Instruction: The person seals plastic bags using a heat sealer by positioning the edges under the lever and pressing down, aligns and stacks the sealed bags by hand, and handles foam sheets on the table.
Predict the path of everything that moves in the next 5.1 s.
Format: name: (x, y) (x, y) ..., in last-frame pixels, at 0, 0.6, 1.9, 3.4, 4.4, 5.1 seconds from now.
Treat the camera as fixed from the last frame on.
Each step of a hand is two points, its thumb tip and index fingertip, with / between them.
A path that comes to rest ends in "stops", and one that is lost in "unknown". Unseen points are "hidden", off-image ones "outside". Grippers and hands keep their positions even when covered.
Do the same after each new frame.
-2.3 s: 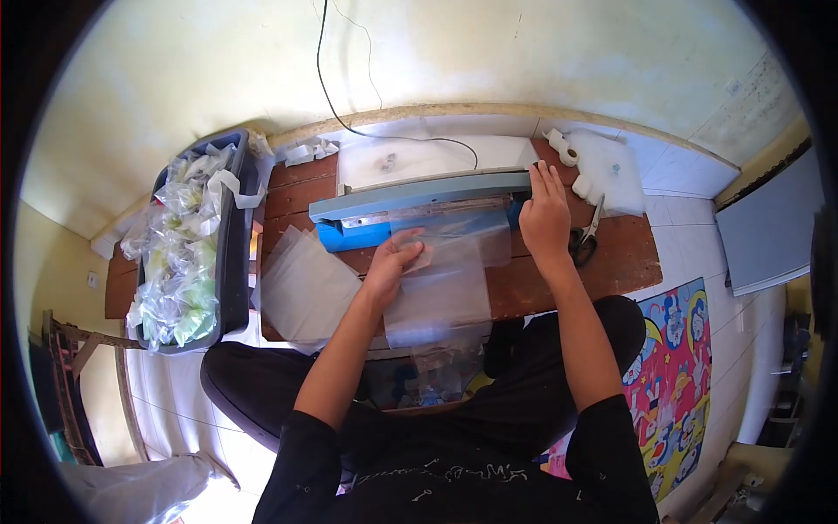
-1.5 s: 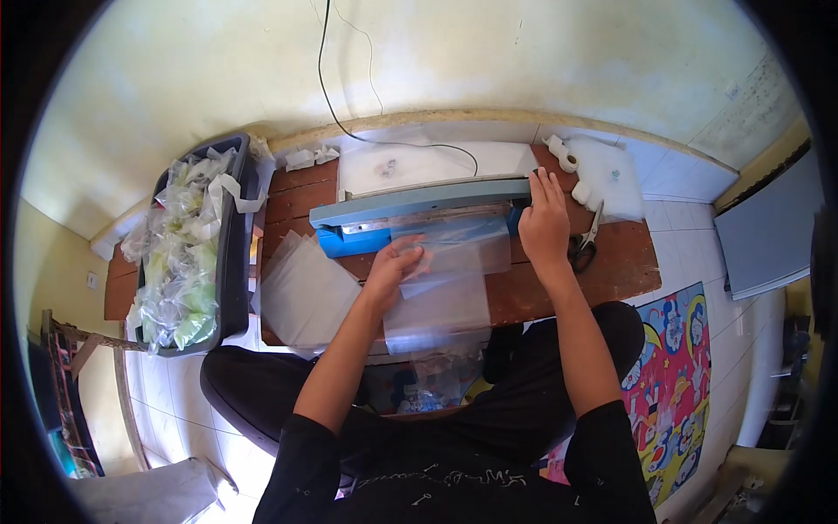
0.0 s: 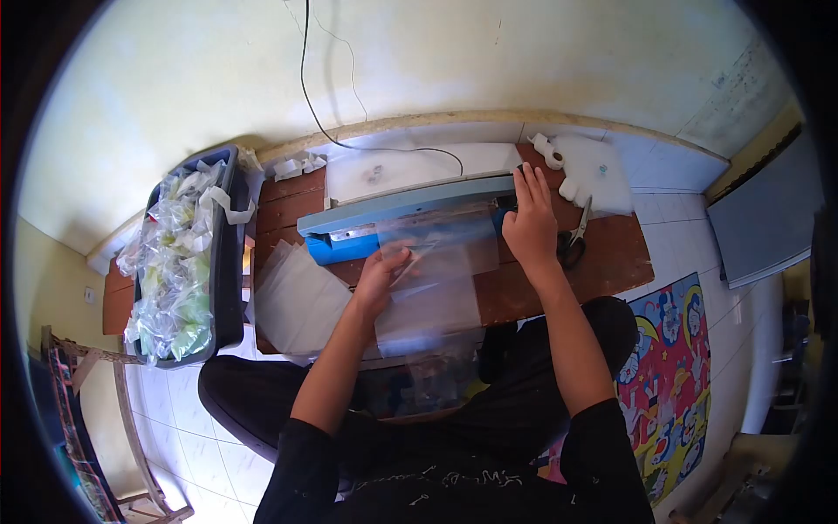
clear plastic bag: (439, 245) (438, 247) (420, 250) (419, 286) (421, 293) (421, 293)
left hand: (405, 250)/(409, 245) (404, 249)/(409, 243) (375, 252)/(381, 238) (397, 313)/(393, 292) (322, 311)/(315, 301) (317, 308)/(308, 301)
right hand: (520, 209)/(520, 171) (503, 219)/(508, 215) (465, 226)/(458, 231) (438, 295)/(432, 273) (349, 298)/(348, 286) (331, 289)/(331, 273)

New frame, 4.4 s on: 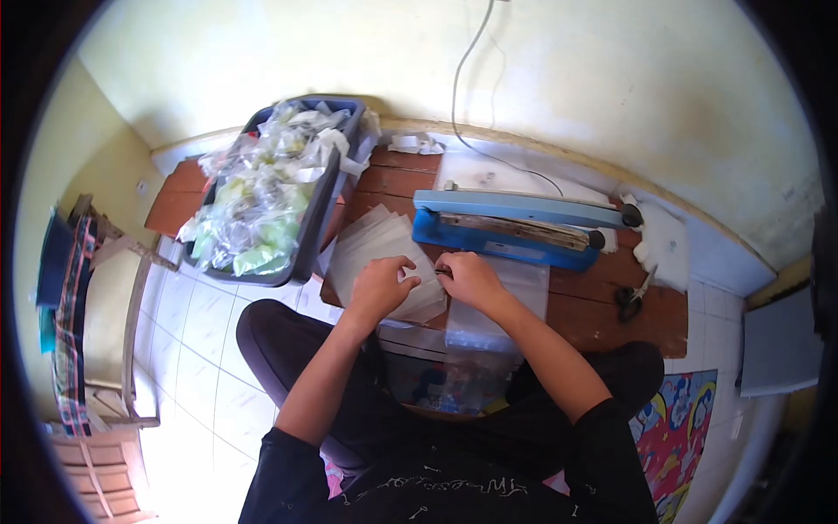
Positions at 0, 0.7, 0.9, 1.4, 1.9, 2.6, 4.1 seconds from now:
clear plastic bag: (392, 271) (387, 268) (390, 265) (410, 274) (503, 273) (497, 254) (523, 268)
left hand: (418, 279)/(412, 269) (399, 278)/(393, 268) (397, 265)/(391, 263) (430, 255)/(426, 252) (450, 238)/(447, 228) (456, 243)/(448, 234) (491, 237)/(498, 245)
right hand: (443, 278)/(444, 267) (420, 265)/(425, 251) (416, 251)/(416, 239) (435, 234)/(433, 240) (537, 228)/(521, 233) (539, 230)/(535, 235) (562, 256)/(559, 258)

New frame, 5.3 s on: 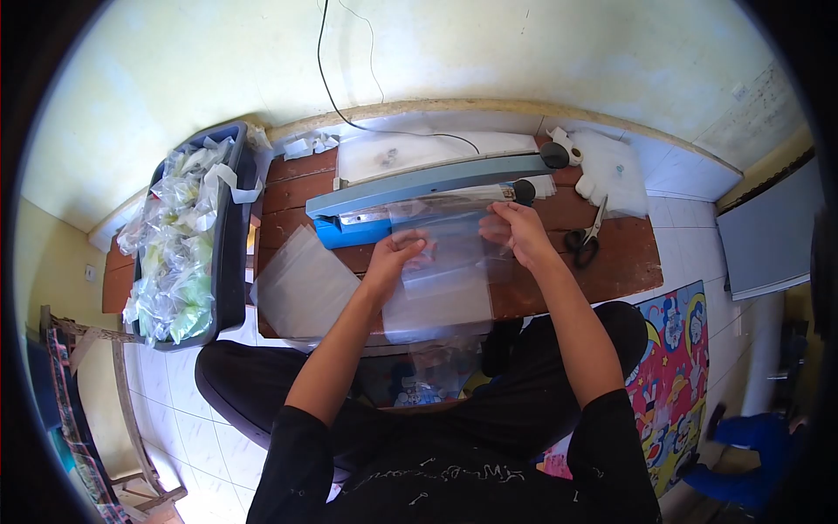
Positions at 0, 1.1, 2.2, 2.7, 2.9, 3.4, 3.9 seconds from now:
right hand: (497, 202)/(490, 209) (541, 181)/(558, 155) (543, 195)/(548, 166) stops

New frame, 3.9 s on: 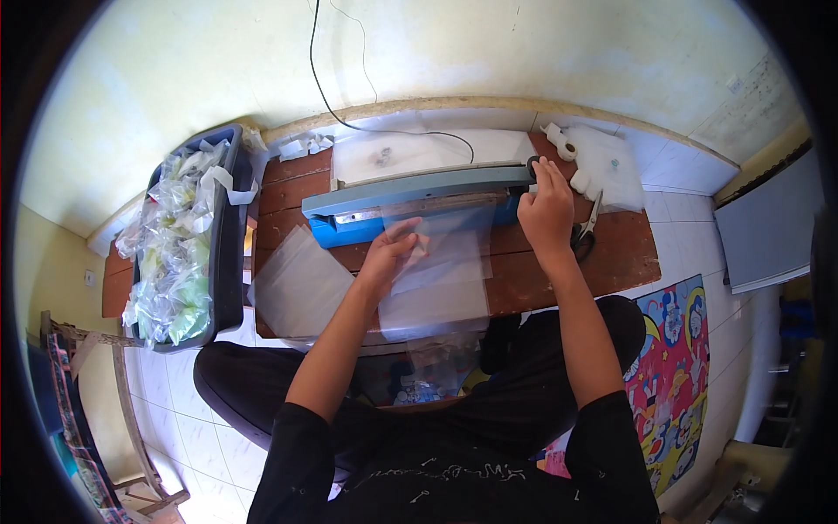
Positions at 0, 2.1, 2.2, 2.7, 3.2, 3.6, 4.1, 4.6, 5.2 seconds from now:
clear plastic bag: (439, 232) (438, 232) (438, 233) (439, 232) (437, 234) (436, 237) (447, 240) (431, 246) (420, 245)
left hand: (414, 237)/(419, 221) (413, 235)/(419, 223) (413, 236)/(419, 223) (413, 234)/(419, 223) (412, 234)/(421, 223) (411, 232)/(420, 222) (410, 234)/(415, 211) (402, 264)/(410, 224) (371, 227)/(380, 225)

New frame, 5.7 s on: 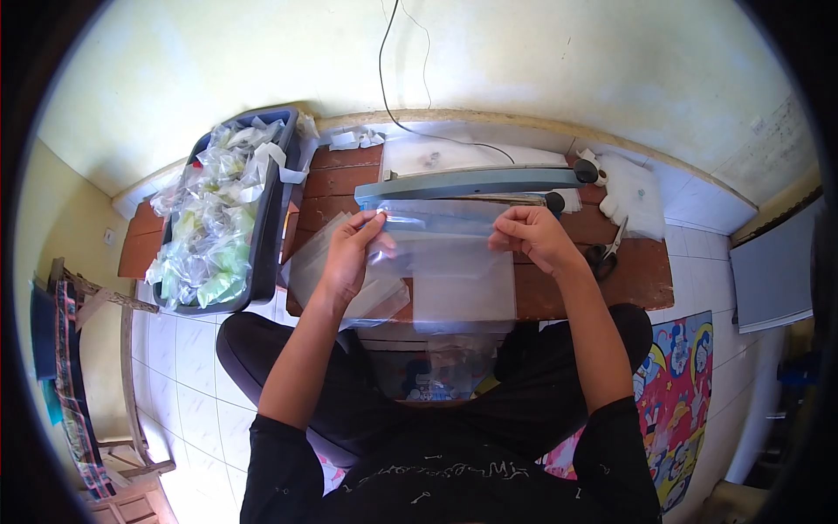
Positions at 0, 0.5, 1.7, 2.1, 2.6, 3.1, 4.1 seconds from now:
clear plastic bag: (439, 238) (445, 243) (450, 244) (446, 244) (437, 245) (437, 244) (487, 233)
left hand: (380, 215)/(390, 215) (390, 232)/(396, 225) (404, 239)/(408, 218) (395, 235)/(402, 234) (377, 231)/(385, 231) (391, 241)/(397, 226) (450, 227)/(453, 216)
right hand: (501, 222)/(497, 227) (494, 225)/(492, 229) (503, 225)/(493, 220) (497, 225)/(491, 228) (493, 223)/(488, 226) (490, 221)/(484, 223) (538, 217)/(538, 216)

